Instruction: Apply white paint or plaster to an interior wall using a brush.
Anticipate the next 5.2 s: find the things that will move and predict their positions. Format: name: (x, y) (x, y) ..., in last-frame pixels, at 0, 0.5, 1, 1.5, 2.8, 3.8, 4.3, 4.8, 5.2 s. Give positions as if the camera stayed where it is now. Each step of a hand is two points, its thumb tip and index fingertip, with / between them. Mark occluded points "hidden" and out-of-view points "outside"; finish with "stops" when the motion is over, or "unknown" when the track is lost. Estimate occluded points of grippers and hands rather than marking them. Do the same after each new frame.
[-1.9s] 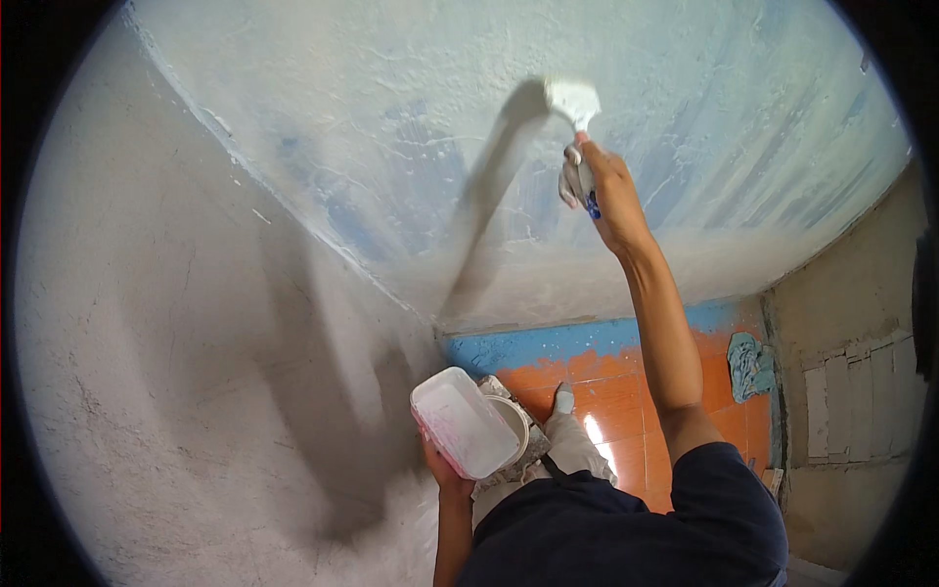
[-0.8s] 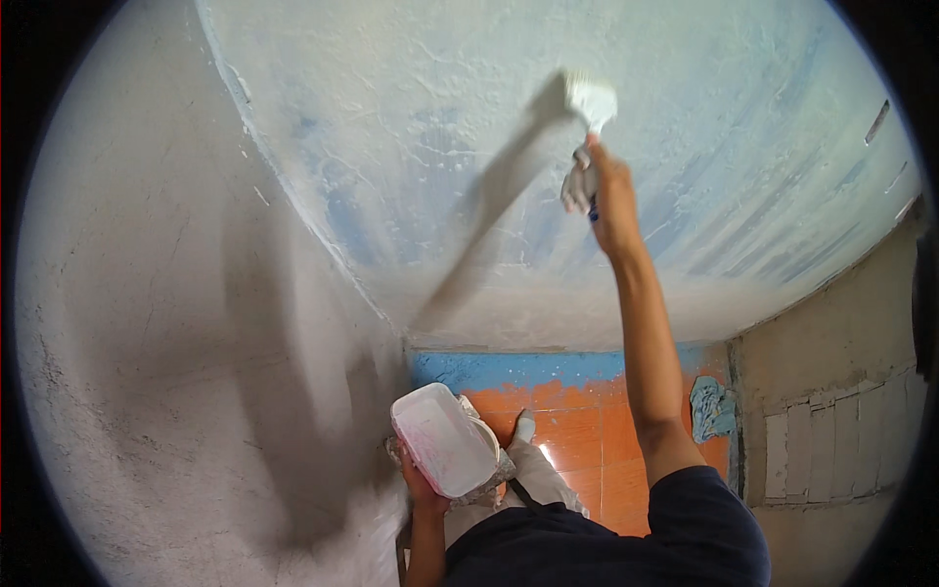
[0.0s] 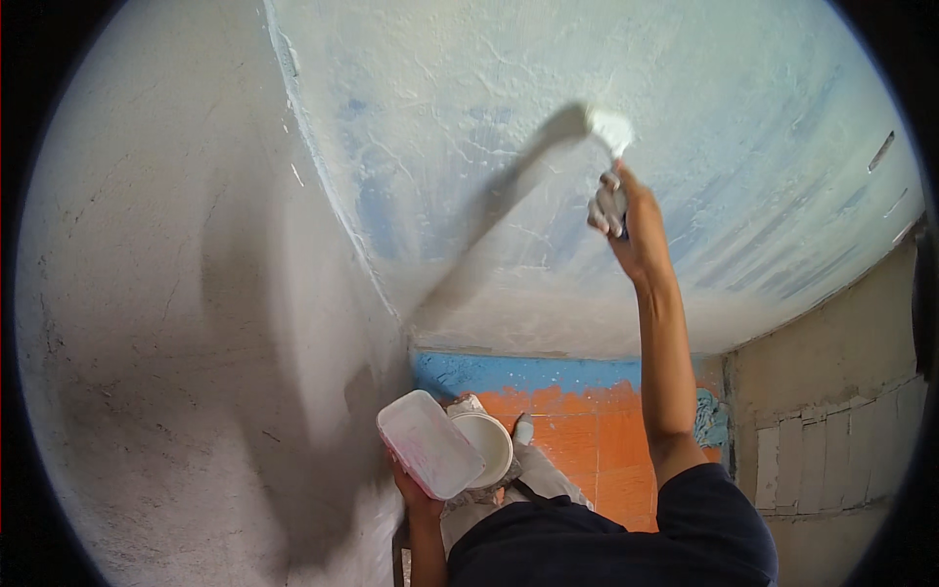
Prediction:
white paintbrush with blue handle tip: (616, 154) (519, 336) (556, 152) (488, 358) (712, 435) (722, 436) (731, 442) stops
pink rectangular paint tub: (430, 445) (436, 452) (404, 458) (405, 467) (639, 432) (672, 453) (675, 467) (678, 462) (668, 463)
left hand: (390, 450)/(412, 427) (395, 454)/(417, 434) (374, 465)/(388, 442) (367, 490)/(403, 438) (609, 430)/(627, 406) (647, 447)/(659, 425) (663, 449)/(666, 445) (663, 448)/(673, 440) (649, 453)/(656, 440)
right hand: (614, 168)/(605, 191) (518, 315)/(513, 330) (557, 171)/(541, 197) (493, 369)/(491, 387) (733, 420)/(724, 423) (731, 441)/(730, 434) (737, 446)/(735, 439) stops

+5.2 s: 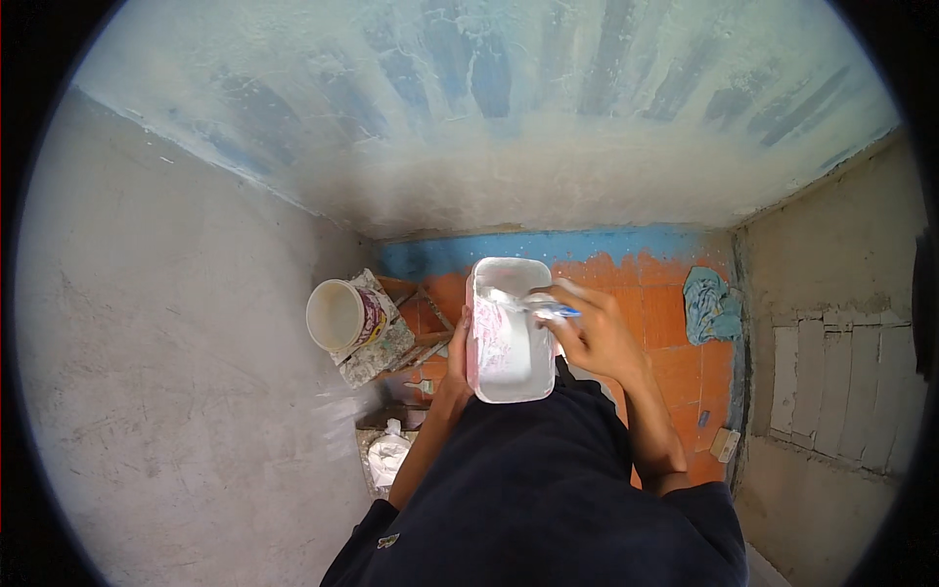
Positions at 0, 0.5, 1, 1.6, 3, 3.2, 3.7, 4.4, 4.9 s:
white paintbrush with blue handle tip: (525, 304) (547, 289) (529, 288) (514, 291) (503, 319) (511, 325) (520, 314) (552, 320) (564, 306)
pink rectangular paint tub: (511, 330) (502, 322) (504, 311) (502, 310) (470, 311) (469, 309) (475, 298) (479, 299) (478, 306)
left hand: (465, 311)/(494, 298) (457, 310)/(485, 289) (455, 299)/(486, 278) (456, 301)/(483, 284) (415, 300)/(457, 272) (415, 299)/(459, 272) (427, 290)/(464, 266) (421, 315)/(447, 280) (419, 324)/(439, 284)
right hand: (549, 318)/(538, 296) (559, 294)/(554, 283) (536, 286)/(531, 284) (534, 296)/(528, 289) (519, 323)/(511, 313) (528, 328)/(522, 320) (531, 315)/(528, 306) (545, 316)/(562, 319) (568, 299)/(581, 301)

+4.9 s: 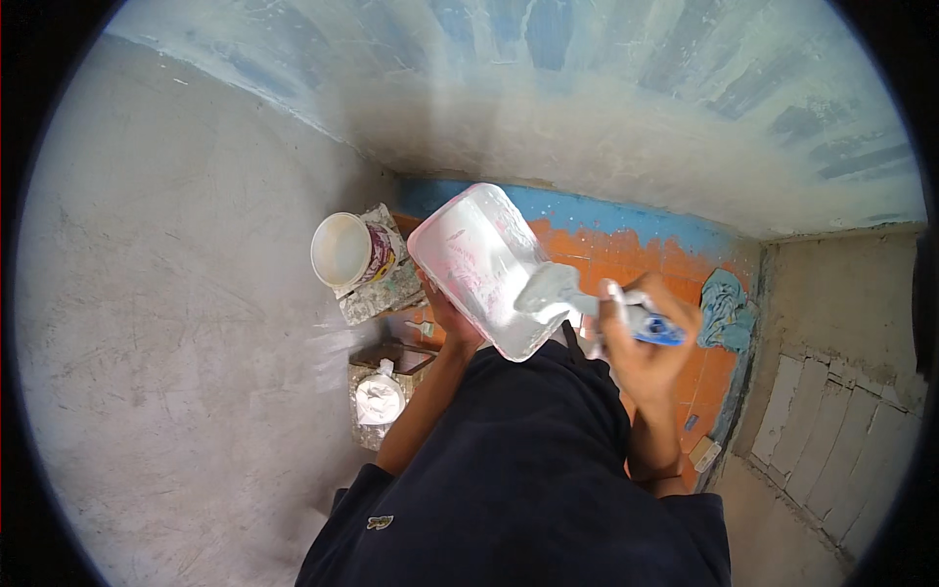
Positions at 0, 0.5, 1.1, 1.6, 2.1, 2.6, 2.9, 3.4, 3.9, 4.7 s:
white paintbrush with blue handle tip: (584, 304) (523, 332) (601, 284) (567, 301) (558, 303) (561, 312) (571, 310) (605, 303) (570, 311) (548, 295)
pink rectangular paint tub: (489, 271) (497, 273) (520, 285) (525, 281) (508, 277) (509, 281) (502, 281) (511, 277) (539, 300) (530, 287)
left hand: (421, 282)/(450, 240) (422, 261)/(474, 229) (488, 245)/(526, 244) (483, 243)/(527, 241) (459, 250)/(511, 240) (455, 254)/(507, 243) (444, 257)/(489, 241) (460, 250)/(509, 239) (487, 259)/(536, 259) (479, 253)/(532, 248)
right hand: (591, 298)/(604, 302) (541, 338)/(540, 326) (619, 263)/(611, 282) (573, 270)/(573, 294) (563, 281)/(562, 295) (567, 299)/(566, 311) (569, 302)/(568, 313) (620, 293)/(611, 296) (591, 301)/(579, 304) (553, 304)/(555, 287)

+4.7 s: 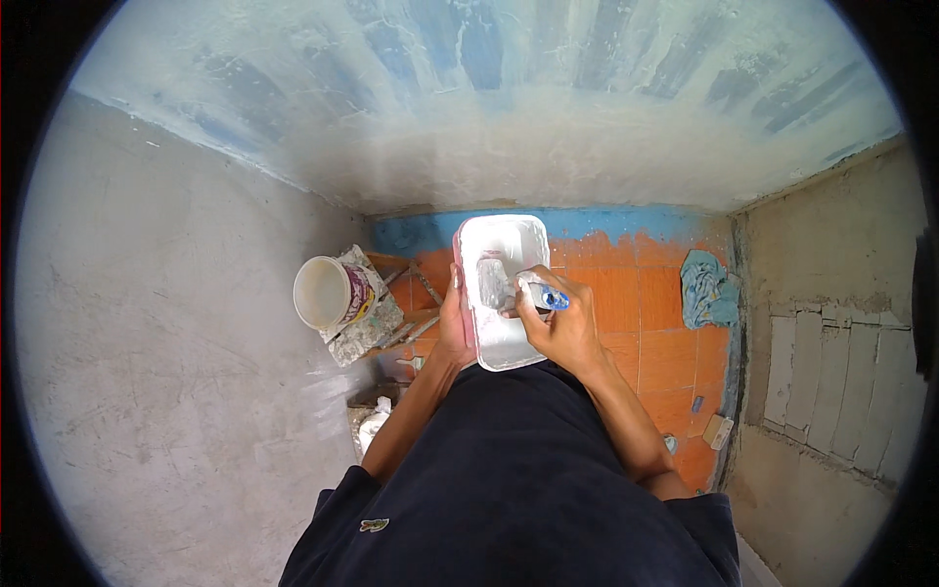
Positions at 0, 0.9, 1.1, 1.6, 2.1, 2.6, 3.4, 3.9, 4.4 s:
white paintbrush with blue handle tip: (516, 291) (501, 324) (502, 318) (568, 270) (511, 203) (350, 136) (187, 50) (276, 109) (265, 94)
pink rectangular paint tub: (502, 291) (498, 300) (494, 293) (426, 280) (392, 257) (276, 286) (254, 287) (249, 293) (245, 298)
left hand: (448, 267)/(497, 254) (447, 274)/(497, 261) (442, 271)/(496, 259) (383, 288)/(416, 262) (352, 263)/(383, 239) (250, 304)/(264, 274) (228, 303)/(241, 279) unknown
right hand: (523, 298)/(522, 283) (505, 328)/(502, 318) (507, 314)/(505, 311) (635, 284)/(583, 268) (517, 246)/(530, 192) (352, 161)/(355, 144) (187, 67)/(197, 73) (271, 103)/(269, 109) (261, 103)/(266, 114)

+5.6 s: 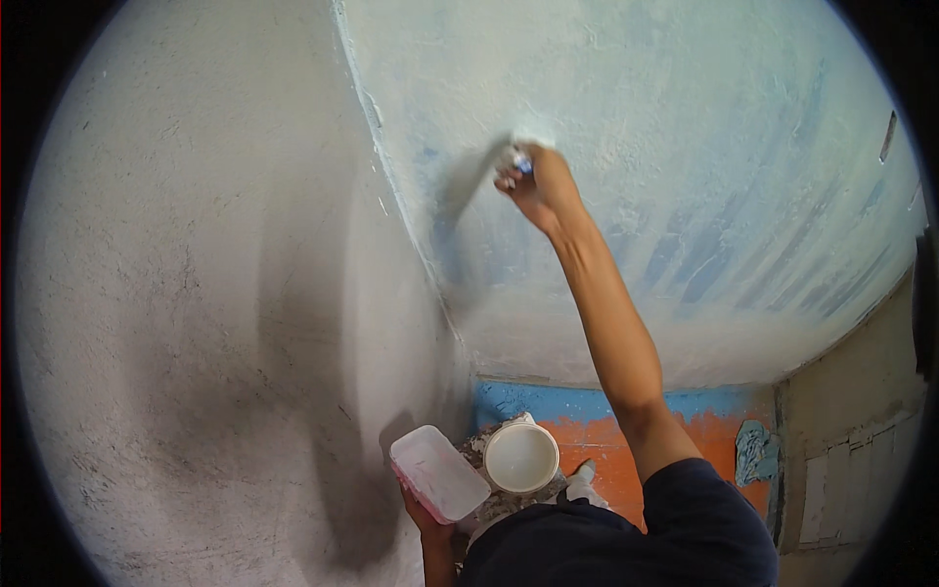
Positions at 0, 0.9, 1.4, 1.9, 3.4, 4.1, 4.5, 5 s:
white paintbrush with blue handle tip: (527, 150) (495, 141) (504, 259) (517, 285) (551, 322) (551, 304) (571, 190) (555, 302)
pink rectangular paint tub: (439, 474) (432, 475) (443, 478) (452, 477) (467, 463) stops
left hand: (401, 480)/(417, 457) (395, 486)/(411, 461) (401, 488)/(417, 464) (415, 483)/(433, 458) (430, 468)/(449, 445) (427, 468)/(447, 444) (420, 472)/(440, 448) (424, 474)/(442, 450)
right hand: (518, 152)/(519, 160) (490, 158)/(480, 178) (491, 248)/(485, 251) (517, 281)/(506, 299) (551, 309)/(546, 321) (554, 302)/(544, 315) (570, 216)/(558, 237) (552, 293)/(549, 304)

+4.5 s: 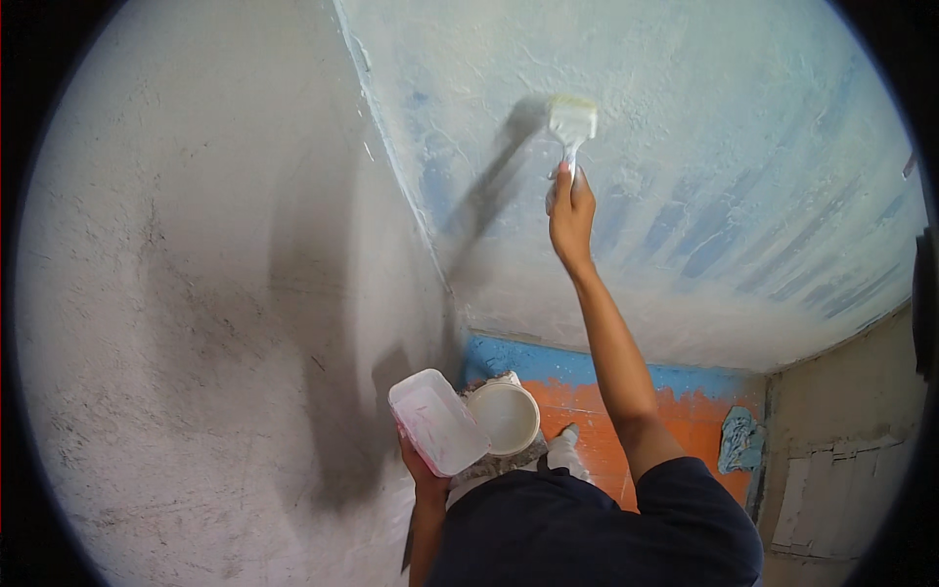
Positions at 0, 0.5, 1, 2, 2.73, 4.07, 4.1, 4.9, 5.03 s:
white paintbrush with blue handle tip: (569, 147) (550, 263) (569, 211) (543, 229) (539, 245) (512, 255) (506, 267) (537, 267) (548, 275)
right hand: (566, 174)/(553, 194) (547, 253)/(543, 264) (567, 218)/(558, 234) (542, 222)/(536, 229) (537, 237)/(534, 241) (513, 257)/(505, 270) (511, 261)/(504, 273) (536, 257)/(532, 275) (544, 254)/(541, 263)

